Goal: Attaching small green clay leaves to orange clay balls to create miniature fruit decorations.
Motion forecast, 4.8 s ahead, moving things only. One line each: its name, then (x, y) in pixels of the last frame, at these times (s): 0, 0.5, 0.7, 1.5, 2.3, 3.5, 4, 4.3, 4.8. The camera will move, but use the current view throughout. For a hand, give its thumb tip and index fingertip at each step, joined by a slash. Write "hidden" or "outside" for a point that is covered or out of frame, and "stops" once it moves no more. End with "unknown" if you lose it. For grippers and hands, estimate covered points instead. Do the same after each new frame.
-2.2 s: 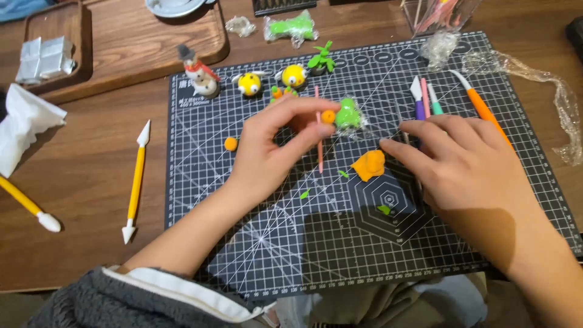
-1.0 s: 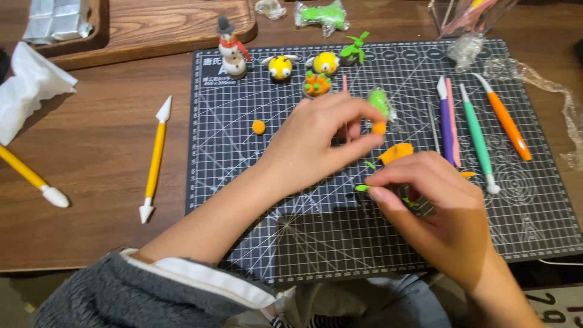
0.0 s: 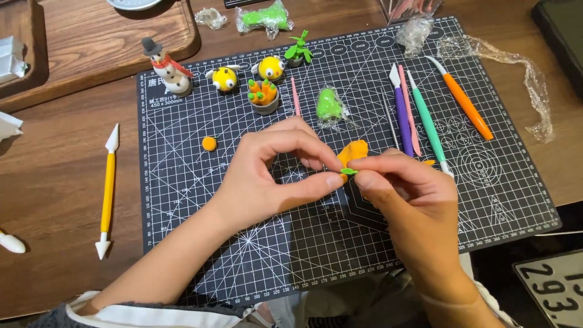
small orange clay ball: (343, 179) (343, 179) (343, 179) (343, 179) (343, 179) (343, 179) (343, 179) (343, 178) (350, 158)
green clay leaf: (349, 171) (347, 172) (346, 172) (353, 169) (352, 184) (361, 195) (378, 196) (380, 197) (371, 193)
left hand: (339, 180)/(336, 169) (336, 172)/(338, 166) (337, 168)/(335, 163) (342, 175)/(346, 167) (347, 190)/(350, 183) (346, 202)/(357, 191) (338, 205)/(354, 169) (336, 193)/(351, 172) (342, 173)/(356, 146)
right hand: (360, 175)/(352, 163) (356, 180)/(352, 165) (354, 180)/(350, 168) (359, 179)/(364, 162) (356, 187)/(356, 180) (368, 195)/(367, 193) (391, 191)/(384, 191) (392, 194)/(388, 191) (384, 190)/(381, 186)

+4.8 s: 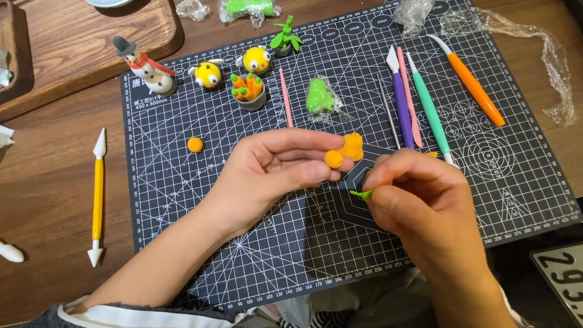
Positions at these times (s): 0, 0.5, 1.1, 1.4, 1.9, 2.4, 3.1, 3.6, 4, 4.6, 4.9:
small orange clay ball: (333, 159) (337, 167) (337, 170) (338, 171) (338, 172) (336, 168) (338, 169) (338, 171) stops
green clay leaf: (363, 193) (360, 181) (360, 178) (360, 178) (361, 176) (358, 176) (360, 174) (361, 177) stops
left hand: (326, 174)/(342, 143) (333, 184)/(346, 151) (334, 188)/(345, 155) (333, 189)/(345, 156) (334, 190)/(345, 157) (334, 186)/(344, 154) (333, 185)/(345, 155) (336, 186)/(348, 159) (335, 185)/(345, 158) (333, 190)/(346, 161) (333, 190)/(346, 161)
right hand: (374, 191)/(371, 186) (373, 178)/(367, 176) (373, 174)/(366, 175) (373, 174)/(366, 175) (372, 173)/(363, 175) (371, 172)/(362, 171) (356, 181)/(364, 167) (357, 183)/(366, 169) (360, 178)/(353, 170) (361, 179)/(359, 180) (366, 180)/(361, 179)

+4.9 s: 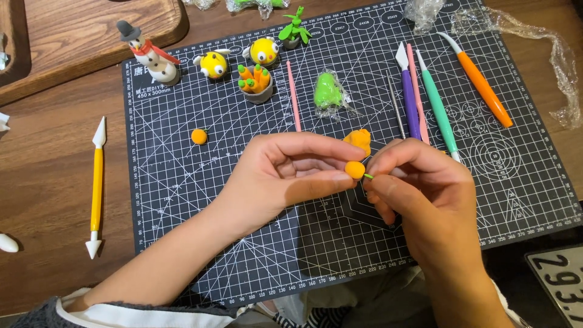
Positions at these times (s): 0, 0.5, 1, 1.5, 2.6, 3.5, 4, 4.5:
small orange clay ball: (354, 169) (355, 169) (355, 171) (356, 172) (355, 169) (356, 168) (356, 167) (327, 125)
green clay leaf: (369, 176) (368, 176) (368, 176) (366, 177) (370, 175) (369, 172) (368, 170) (333, 110)
left hand: (346, 185)/(359, 157) (347, 185)/(358, 157) (346, 185)/(359, 157) (348, 187)/(359, 159) (348, 186)/(361, 157) (350, 186)/(359, 157) (352, 186)/(360, 157) (320, 139)/(332, 120)
right hand: (377, 177)/(373, 175) (372, 178)/(373, 178) (370, 178)/(371, 177) (369, 178)/(370, 178) (376, 175)/(371, 174) (379, 171)/(372, 171) (379, 168)/(375, 165) (405, 155)/(378, 154)

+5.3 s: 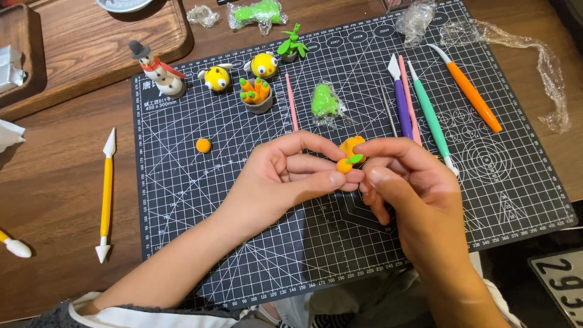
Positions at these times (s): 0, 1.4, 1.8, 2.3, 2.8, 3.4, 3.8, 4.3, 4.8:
small orange clay ball: (344, 166) (344, 169) (343, 168) (336, 155) (330, 150) (333, 157) (341, 167) (341, 170) (338, 164)
green clay leaf: (355, 159) (357, 175) (357, 174) (365, 174) (365, 174) (367, 173) (363, 177) (356, 180) (362, 176)
left hand: (339, 180)/(345, 160) (339, 188)/(344, 158) (338, 185)/(342, 157) (328, 165)/(341, 148) (319, 146)/(340, 151) (324, 155)/(344, 156) (337, 184)/(342, 157) (336, 189)/(341, 159) (332, 179)/(339, 154)
right hand: (377, 173)/(358, 153) (359, 179)/(365, 174) (360, 180)/(365, 175) (365, 180)/(369, 173) (367, 180)/(368, 172) (371, 177)/(368, 173) (362, 182)/(365, 176) (356, 186)/(361, 177) (361, 182)/(364, 175)

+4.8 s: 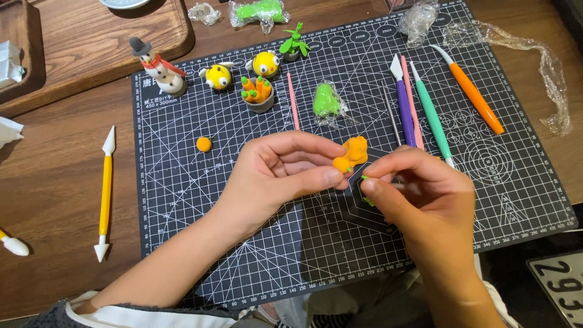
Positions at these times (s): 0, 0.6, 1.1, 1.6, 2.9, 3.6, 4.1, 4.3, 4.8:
small orange clay ball: (342, 165) (346, 174) (348, 178) (348, 179) (349, 179) (347, 175) (350, 181) stops
green clay leaf: (365, 177) (389, 135) stops
left hand: (335, 180)/(342, 154) (342, 193)/(343, 166) (344, 194)/(346, 166) (343, 196)/(348, 167) (345, 195)/(349, 169) (342, 191)/(348, 164) (346, 198)/(352, 170) stops

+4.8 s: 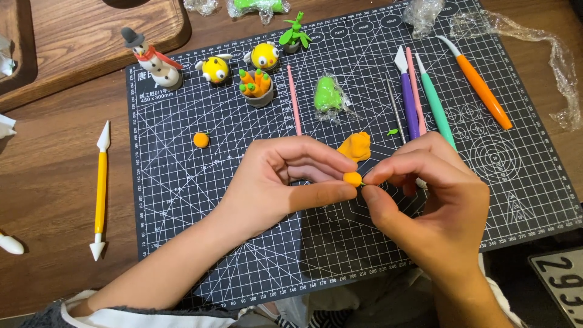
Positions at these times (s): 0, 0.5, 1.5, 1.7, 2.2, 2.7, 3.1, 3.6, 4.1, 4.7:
small orange clay ball: (353, 179) (353, 182) (350, 172) (343, 157) (352, 170) (353, 175) (350, 177) (351, 178) (346, 168) (344, 159)
left hand: (347, 195)/(352, 169) (349, 197)/(356, 173) (347, 186)/(354, 165) (335, 162)/(344, 153) (344, 174)/(354, 165) (345, 188)/(350, 164) (345, 190)/(350, 166) (346, 191)/(351, 167) (341, 182)/(345, 159) (337, 172)/(344, 149)
right hand: (368, 182)/(371, 180) (367, 183)/(368, 184) (393, 168)/(387, 158) (391, 167)/(384, 153) (357, 177)/(370, 157) (362, 179)/(368, 160) (363, 179)/(370, 170) (361, 183)/(369, 171) (406, 161)/(410, 147) (400, 142)/(400, 123)

